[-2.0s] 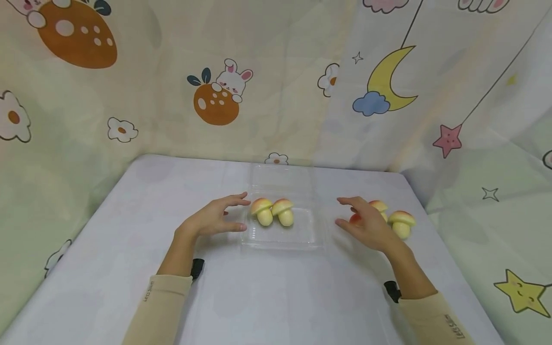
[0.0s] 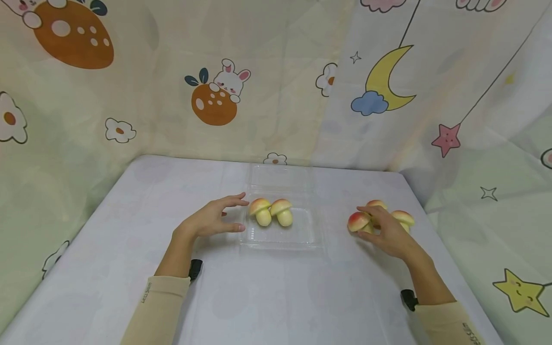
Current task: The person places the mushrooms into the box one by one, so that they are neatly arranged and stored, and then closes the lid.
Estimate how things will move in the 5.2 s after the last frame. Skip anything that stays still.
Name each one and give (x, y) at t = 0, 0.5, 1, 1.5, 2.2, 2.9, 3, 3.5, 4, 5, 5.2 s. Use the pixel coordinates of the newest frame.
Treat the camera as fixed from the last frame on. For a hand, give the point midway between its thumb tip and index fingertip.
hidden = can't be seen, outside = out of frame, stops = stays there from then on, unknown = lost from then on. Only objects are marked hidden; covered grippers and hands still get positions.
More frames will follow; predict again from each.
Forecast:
red-capped yellow toy mushroom: (360, 222) (360, 223) (356, 224) (352, 221) (346, 210) (337, 203) (336, 201) (326, 199) (316, 201) (303, 207) (302, 208)
right hand: (361, 222) (363, 224) (359, 224) (356, 221) (351, 210) (343, 203) (342, 202) (330, 201) (319, 203) (305, 208) (304, 209)

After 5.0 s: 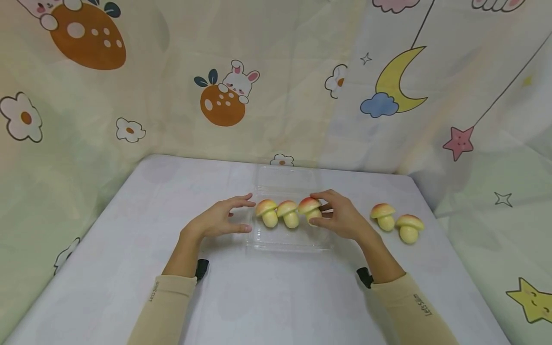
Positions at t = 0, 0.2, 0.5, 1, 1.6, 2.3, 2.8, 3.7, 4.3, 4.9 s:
right hand: (312, 210) (311, 211) (310, 212) (309, 212) (308, 211) (308, 212) (312, 211) (319, 207) (334, 206) (347, 208)

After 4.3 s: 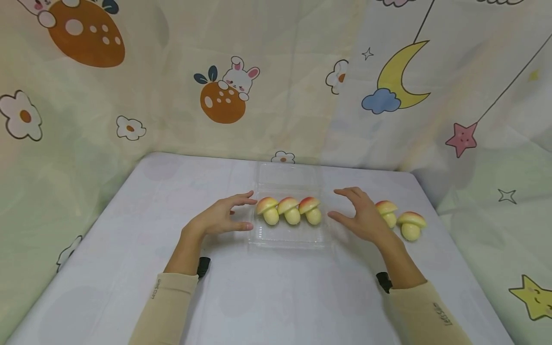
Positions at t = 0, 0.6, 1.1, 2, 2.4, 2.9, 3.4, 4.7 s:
right hand: (335, 203) (348, 206) (368, 208) (394, 211) (403, 214) (409, 220) (411, 223) (417, 223)

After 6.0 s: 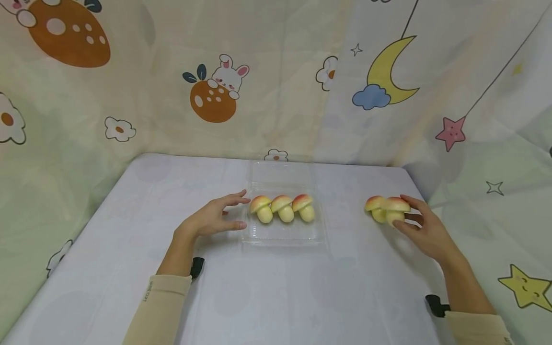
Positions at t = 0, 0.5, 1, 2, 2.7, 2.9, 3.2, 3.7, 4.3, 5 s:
red-capped yellow toy mushroom: (395, 210) (384, 212) (371, 210) (343, 208) (327, 206) (320, 205) (313, 207) (299, 210) (289, 214) (284, 220)
right hand: (401, 211) (389, 211) (376, 212) (348, 210) (330, 209) (325, 208) (318, 209) (302, 212) (293, 215) (287, 222)

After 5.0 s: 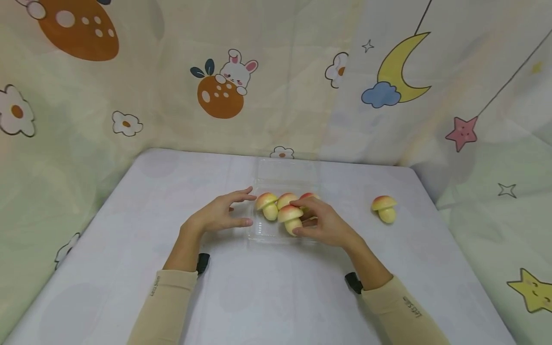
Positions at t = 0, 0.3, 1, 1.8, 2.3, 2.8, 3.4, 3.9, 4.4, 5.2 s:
right hand: (294, 220) (291, 222) (289, 223) (286, 224) (289, 220) (296, 219) (305, 216) (311, 214) (325, 213) (348, 208)

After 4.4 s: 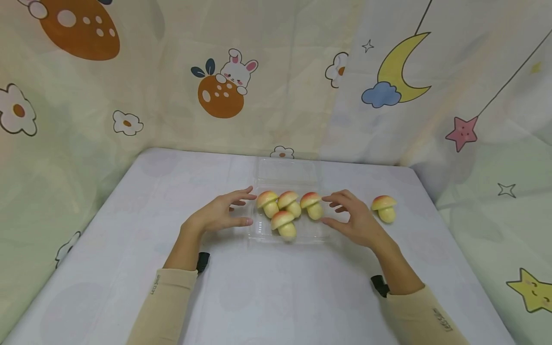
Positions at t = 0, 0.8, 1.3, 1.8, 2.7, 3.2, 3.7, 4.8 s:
right hand: (325, 212) (348, 208) (359, 209) (369, 211) (383, 206) stops

